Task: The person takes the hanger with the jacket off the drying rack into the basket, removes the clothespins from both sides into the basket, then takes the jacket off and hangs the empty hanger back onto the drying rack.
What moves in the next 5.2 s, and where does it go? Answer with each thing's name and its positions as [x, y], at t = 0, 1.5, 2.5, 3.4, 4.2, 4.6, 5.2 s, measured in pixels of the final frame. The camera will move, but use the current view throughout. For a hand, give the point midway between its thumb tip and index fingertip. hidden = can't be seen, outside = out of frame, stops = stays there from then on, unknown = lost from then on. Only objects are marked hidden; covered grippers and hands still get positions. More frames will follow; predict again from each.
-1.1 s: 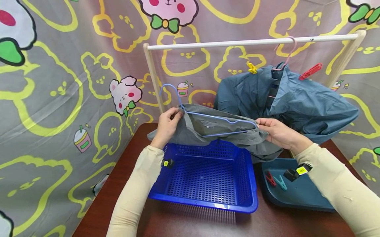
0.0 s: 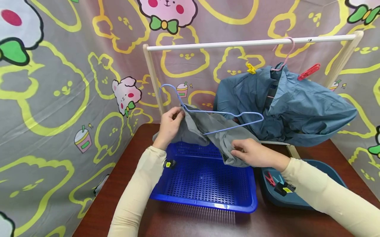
light blue wire hanger: [201, 118] [205, 129] [208, 129] [215, 128] [218, 128] [223, 127] [229, 128]
gray jacket: [215, 133] [217, 145] stops
left hand: [184, 113] [194, 122] [196, 123] [192, 126] [186, 134] [183, 136] [179, 137]
right hand: [234, 153] [239, 134] [247, 135] [256, 134] [263, 132] [269, 132] [276, 132]

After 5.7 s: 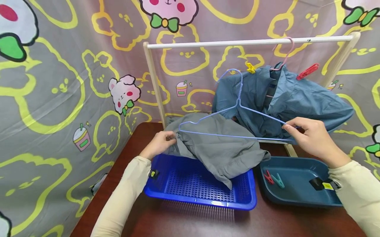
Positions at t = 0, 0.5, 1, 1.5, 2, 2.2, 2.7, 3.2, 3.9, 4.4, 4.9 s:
light blue wire hanger: [237, 119] [235, 114] [230, 114] [229, 115] [228, 114] [226, 113] [223, 101] [218, 87] [208, 82] [202, 86] [196, 85]
left hand: [177, 142] [191, 165] [197, 172] [166, 103] [151, 90] [154, 90] [157, 94] stops
right hand: [284, 129] [280, 125] [274, 125] [273, 126] [272, 125] [270, 123] [266, 113] [257, 100] [245, 94] [235, 95] [227, 93]

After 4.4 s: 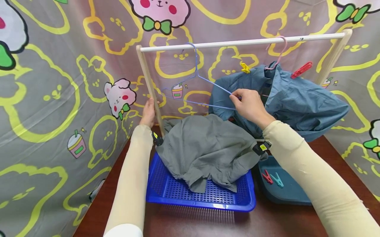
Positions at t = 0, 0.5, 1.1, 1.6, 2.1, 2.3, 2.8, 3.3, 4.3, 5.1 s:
light blue wire hanger: [197, 88] [191, 87] [181, 87] stops
left hand: [153, 99] [153, 99] [153, 98] [152, 98] [154, 111] [158, 124] [163, 142] stops
right hand: [230, 96] [222, 94] [209, 95] [209, 105] [222, 118] [232, 130] [246, 143] [249, 140] [242, 131] [217, 177]

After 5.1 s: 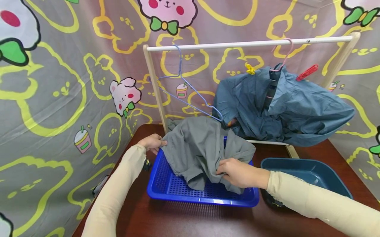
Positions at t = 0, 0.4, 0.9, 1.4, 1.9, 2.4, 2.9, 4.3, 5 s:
left hand: [166, 144] [167, 135] [184, 124] [199, 130] [195, 121] [197, 148] [200, 170] [195, 134] [188, 124]
right hand: [219, 177] [232, 188] [241, 169] [242, 168] [242, 169] [242, 169] [244, 159] [231, 167] [238, 160]

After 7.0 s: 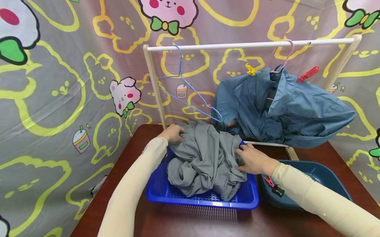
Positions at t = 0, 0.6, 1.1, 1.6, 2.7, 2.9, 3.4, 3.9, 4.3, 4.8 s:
left hand: [184, 136] [185, 130] [191, 133] [196, 169] [181, 133] [181, 134] [179, 134] [177, 131] [183, 120] [192, 135]
right hand: [237, 162] [237, 161] [237, 162] [235, 159] [224, 140] [224, 138] [219, 138] [223, 166] [224, 173] [225, 176]

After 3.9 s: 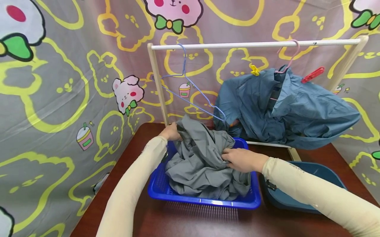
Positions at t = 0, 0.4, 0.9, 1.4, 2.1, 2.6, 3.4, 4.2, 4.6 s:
gray jacket: [205, 160] [204, 158] [205, 162] [211, 166] [209, 166] [209, 170] [209, 176] stops
left hand: [179, 130] [185, 119] [195, 134] [196, 174] [196, 148] [206, 145] [201, 167] [201, 170] [199, 170]
right hand: [225, 166] [226, 173] [227, 176] [227, 137] [216, 140] [219, 153] [234, 178] [222, 173] [221, 172]

